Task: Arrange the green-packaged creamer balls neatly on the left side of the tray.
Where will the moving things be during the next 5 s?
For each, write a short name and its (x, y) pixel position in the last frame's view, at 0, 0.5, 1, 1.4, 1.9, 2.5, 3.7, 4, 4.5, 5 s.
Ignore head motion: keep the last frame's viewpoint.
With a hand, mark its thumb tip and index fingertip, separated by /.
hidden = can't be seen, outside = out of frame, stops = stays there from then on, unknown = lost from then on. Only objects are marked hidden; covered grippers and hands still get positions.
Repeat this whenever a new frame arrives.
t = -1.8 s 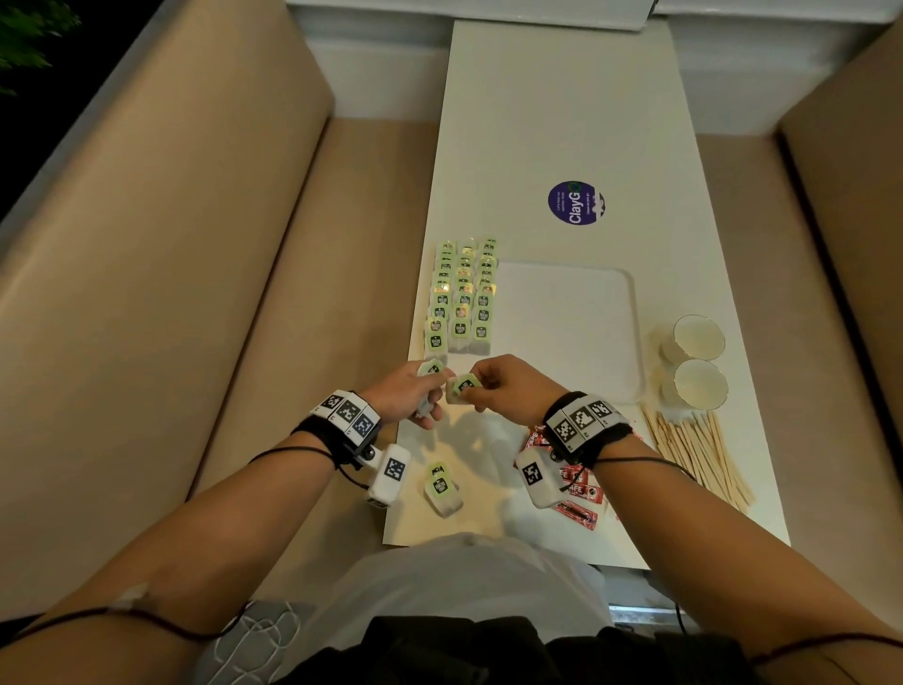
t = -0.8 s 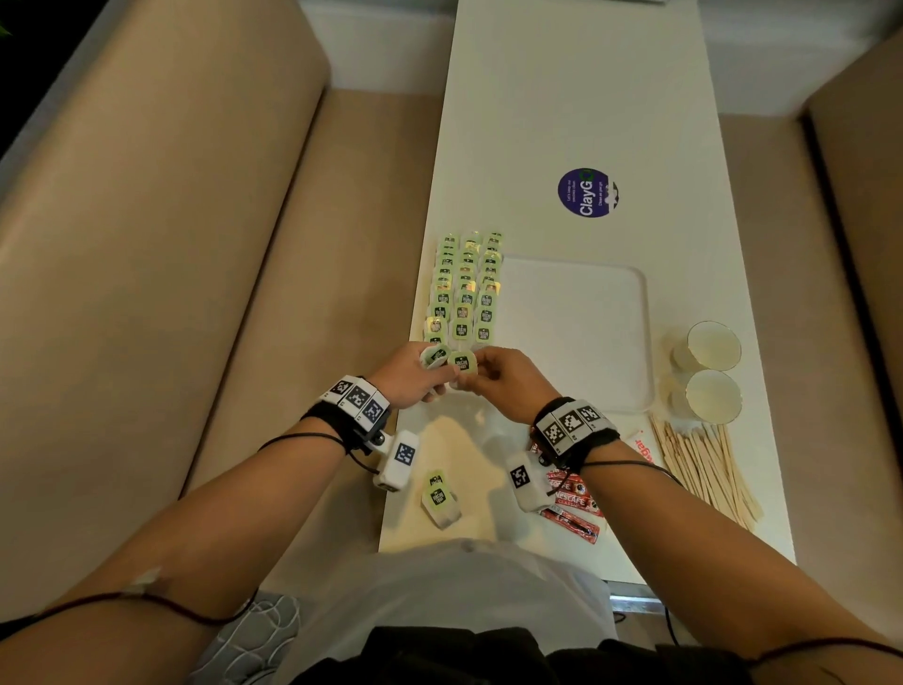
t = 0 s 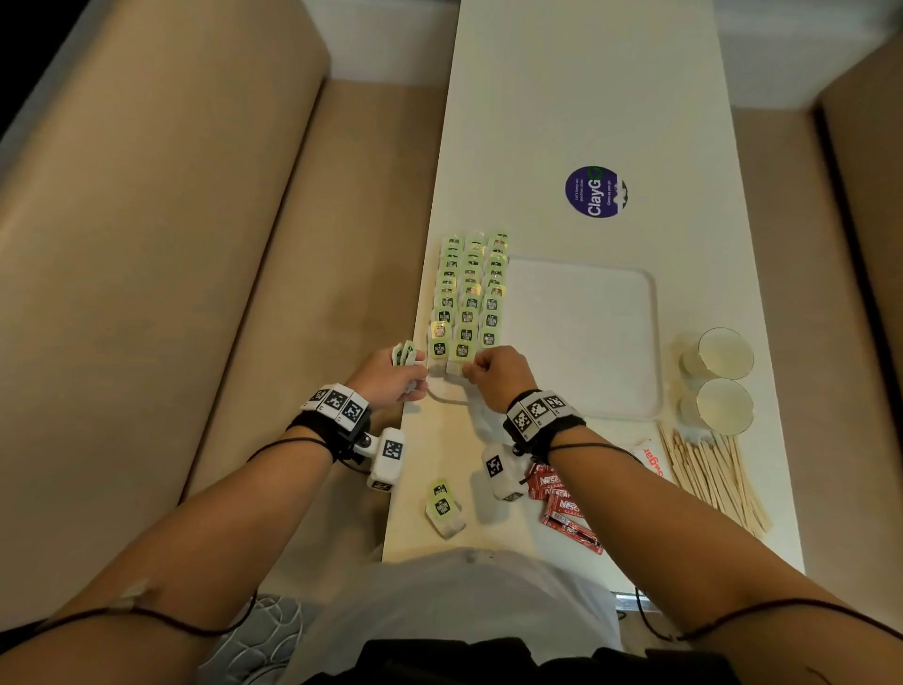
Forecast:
green creamer cup: hidden (431, 367) (441, 359) (442, 346) (449, 345) (496, 348) (489, 345) stops
green creamer cup: hidden hidden hidden (425, 338) (430, 342) (435, 348) (455, 347) (452, 349) (441, 363) (439, 354)
green creamer cup: hidden (403, 364) (411, 362) (405, 352) (419, 352) (410, 357) (421, 355) (415, 359) (395, 367) (418, 369)
left hand: (425, 373)/(425, 362) (428, 378)/(436, 372) (441, 375)/(446, 364) (435, 355)/(436, 351) (448, 364)/(448, 352) (430, 358)/(437, 360) (445, 354)/(445, 357) (437, 360)/(440, 362) (402, 386)/(409, 372) (424, 387)/(427, 371)
right hand: (468, 367)/(480, 386) (470, 362)/(478, 370) (441, 376)/(455, 392) (457, 364)/(472, 371) (460, 364)/(472, 362) (501, 365)/(509, 385) (459, 358)/(467, 376) (459, 366)/(465, 381) (452, 377)/(460, 394) (451, 365)/(461, 377)

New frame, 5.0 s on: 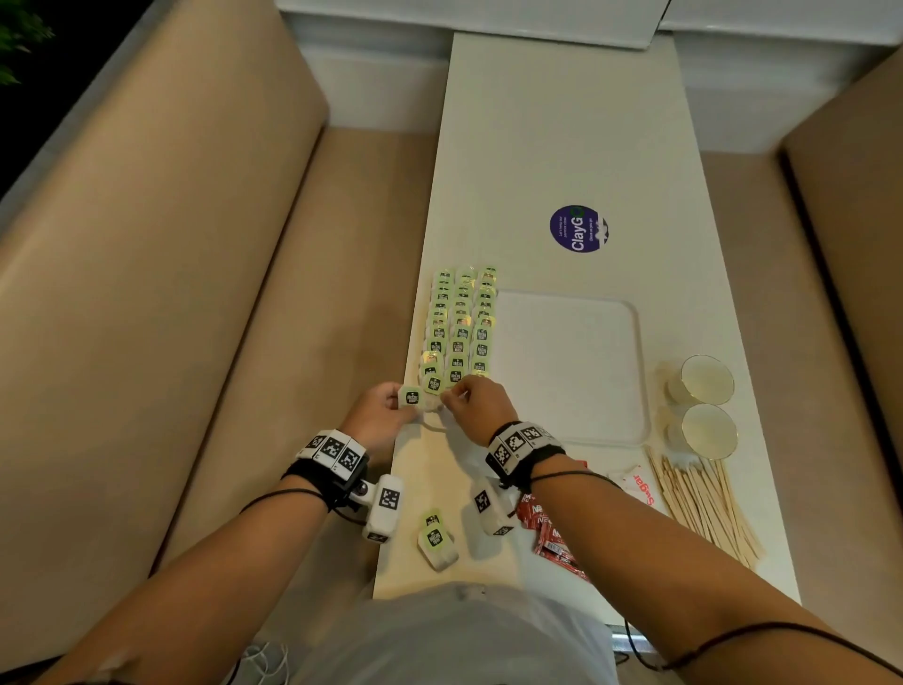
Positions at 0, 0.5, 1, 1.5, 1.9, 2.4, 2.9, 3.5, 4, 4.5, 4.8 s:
green creamer cup: (411, 398) (442, 399) (457, 395) stops
green creamer cup: (437, 544) (437, 544) (437, 544) (437, 544) (437, 544) (426, 520) (424, 505) (444, 498) (452, 475) (458, 435) (468, 419)
green creamer cup: (430, 520) (430, 520) (430, 520) (430, 520) (430, 520) (424, 502) (386, 514) hidden hidden hidden hidden
left hand: (417, 415)/(419, 400) (439, 402)/(437, 384) (420, 419)/(419, 414) (415, 467)/(412, 466) (424, 534)/(418, 519) (415, 528)/(406, 527) (385, 503)/(388, 504) (423, 496)/(424, 499) (448, 478)/(439, 489) (455, 446)/(446, 445) (456, 433)/(450, 438)
right hand: (443, 394)/(452, 405) (446, 411)/(459, 426) (457, 410)/(463, 423) (459, 422)/(474, 434) (450, 518)/(466, 519) (449, 519)/(450, 519) (413, 526)/(449, 507) (439, 513)/(468, 506) (452, 492)/(475, 497) (462, 432)/(465, 434) (472, 416)/(475, 420)

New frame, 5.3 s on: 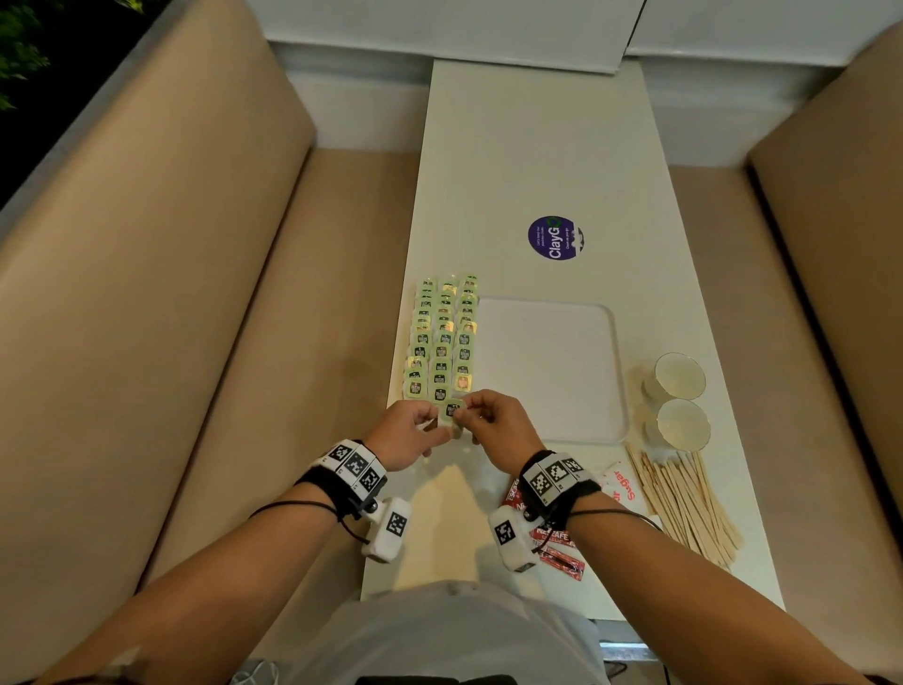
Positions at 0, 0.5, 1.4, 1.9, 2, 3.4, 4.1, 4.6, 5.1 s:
green creamer cup: (451, 411) (465, 394) stops
green creamer cup: hidden (411, 422) (437, 421) (446, 407) (454, 396) (436, 404) stops
left hand: (454, 432)/(431, 436) (432, 434)/(433, 431) (445, 442)/(449, 415) (434, 417)/(432, 416) (428, 415)/(425, 414) (406, 382)/(400, 365) (426, 360)/(410, 350) (429, 353)/(419, 341) (427, 357)/(411, 338)
right hand: (457, 411)/(458, 412) (468, 402)/(478, 419) (438, 419)/(446, 433) (448, 419)/(461, 435) (458, 409)/(469, 426) (478, 388)/(475, 385) (463, 355)/(467, 339) (457, 348)/(457, 331) (459, 327)/(461, 315)

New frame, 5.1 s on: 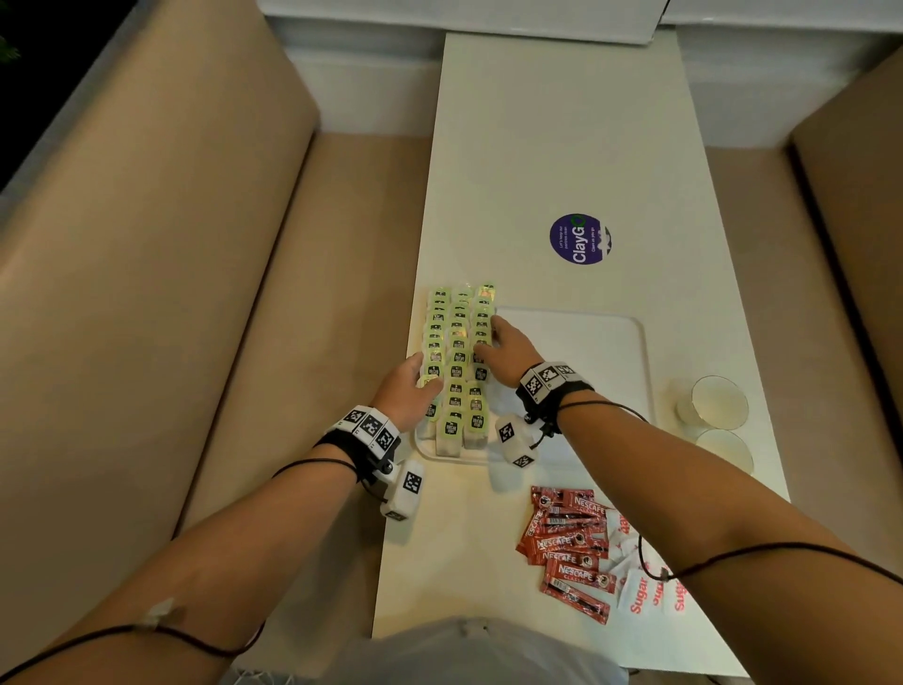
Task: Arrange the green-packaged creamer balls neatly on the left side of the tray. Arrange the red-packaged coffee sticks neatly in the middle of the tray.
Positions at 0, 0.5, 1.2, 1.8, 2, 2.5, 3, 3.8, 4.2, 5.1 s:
red Nescafe coffee stick: hidden hidden (558, 489) (558, 489) (558, 489) (565, 491) (575, 458) (588, 469) (582, 461) (559, 438)
red Nescafe coffee stick: hidden hidden hidden hidden hidden (565, 506) (564, 489) (569, 464) (566, 459) (516, 436)
left hand: (440, 379)/(422, 356) (436, 399)/(438, 379) (537, 488)/(538, 473) (559, 520)/(562, 484) (556, 511)/(560, 488) (557, 499)/(554, 495) (563, 495)/(556, 489) (565, 442)/(564, 452) (574, 432)/(591, 457) (552, 440)/(547, 450)
right hand: (475, 345)/(476, 330) (519, 382)/(518, 361) (604, 498)/(597, 473) (593, 525)/(592, 509) (592, 523)/(590, 509) (590, 511)/(588, 508) (590, 484)/(586, 481) (585, 488)/(584, 492) (583, 480)/(584, 499) (602, 444)/(598, 455)

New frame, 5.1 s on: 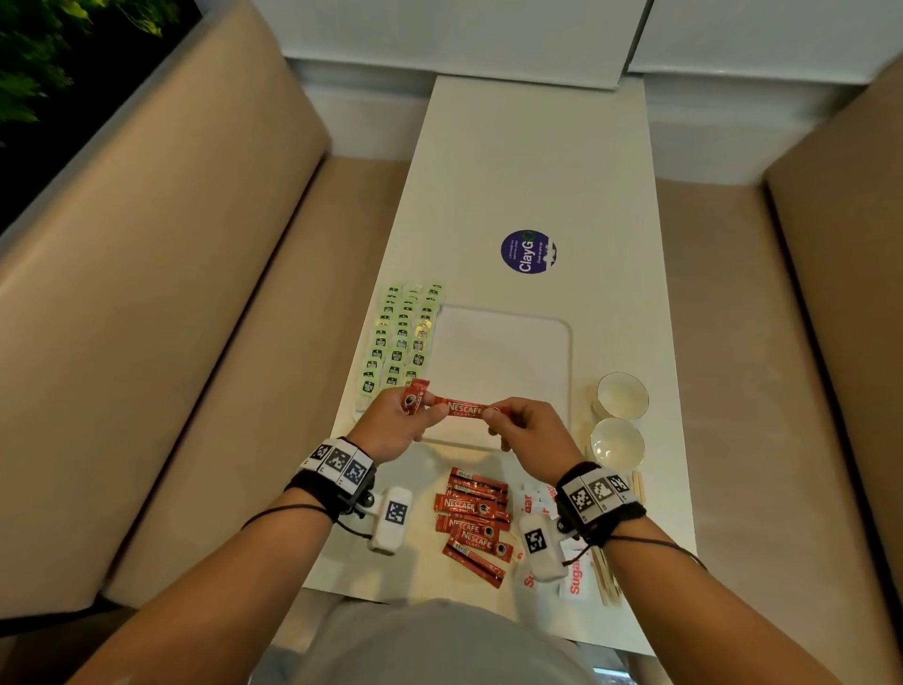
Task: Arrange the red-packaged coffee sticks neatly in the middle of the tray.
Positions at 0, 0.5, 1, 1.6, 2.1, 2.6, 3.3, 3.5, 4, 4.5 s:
red Nescafe coffee stick: (460, 408) (448, 394) (453, 379) (471, 323) (464, 314) stops
red Nescafe coffee stick: (413, 397) (395, 381) (393, 366) (400, 348) (397, 354) (403, 352) (420, 362) (423, 375) (435, 367) (439, 354)
red Nescafe coffee stick: hidden hidden hidden hidden hidden (395, 351) (407, 358) (411, 368) (393, 347) (392, 340)
left hand: (445, 404)/(439, 411) (424, 392)/(416, 395) (416, 366)/(420, 371) (404, 349)/(415, 340) (402, 354)/(412, 347) (406, 349)/(413, 353) (425, 361)/(427, 359) (430, 375)/(431, 373) (415, 358)/(412, 350) (408, 346)/(410, 344)
right hand: (487, 410)/(484, 421) (484, 389)/(474, 392) (488, 383)/(479, 383) (496, 322)/(490, 324) (489, 313)/(488, 316) (484, 311)/(490, 319) (450, 339)/(443, 361) (439, 352)/(437, 370) (459, 370)/(458, 366) (473, 355)/(466, 361)

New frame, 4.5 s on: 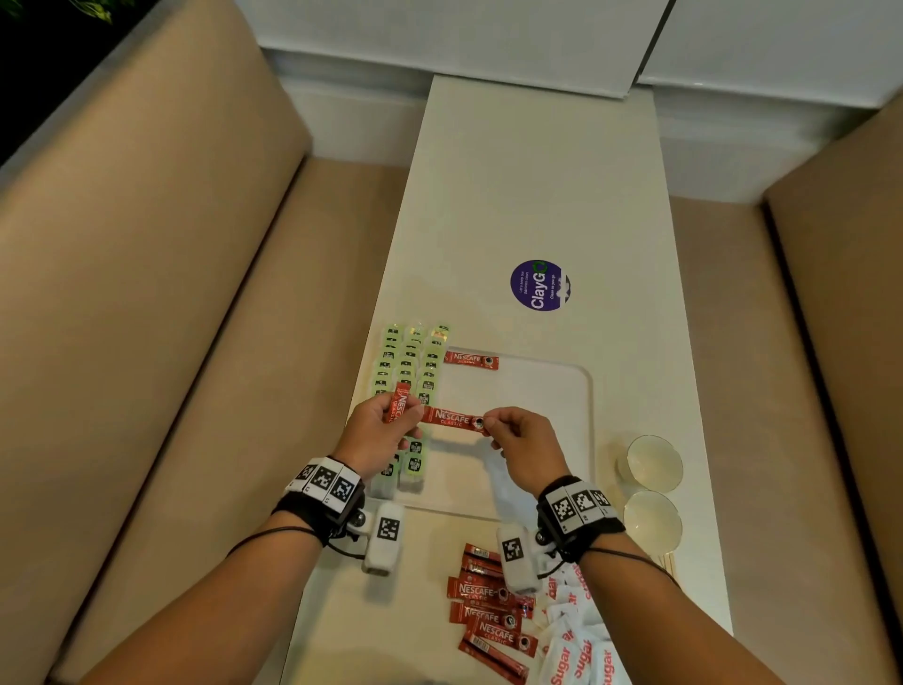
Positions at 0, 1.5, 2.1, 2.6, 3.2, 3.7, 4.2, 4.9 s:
red Nescafe coffee stick: (453, 419) (470, 370) stops
red Nescafe coffee stick: (399, 404) (417, 409) (437, 412) (443, 430) (452, 430) (473, 386) stops
left hand: (418, 411)/(419, 408) (419, 420)/(432, 404) (434, 418)/(429, 411) (438, 429)/(439, 421) (441, 441)/(436, 433) (412, 465)/(411, 460) (407, 471)/(407, 468) (427, 488)/(426, 483)
right hand: (492, 420)/(484, 426) (495, 367)/(496, 371) (453, 397)/(452, 416) (463, 424)/(460, 438) (482, 427)/(477, 438) (498, 388)/(490, 391) (490, 381)/(485, 389) (501, 411)/(501, 426)

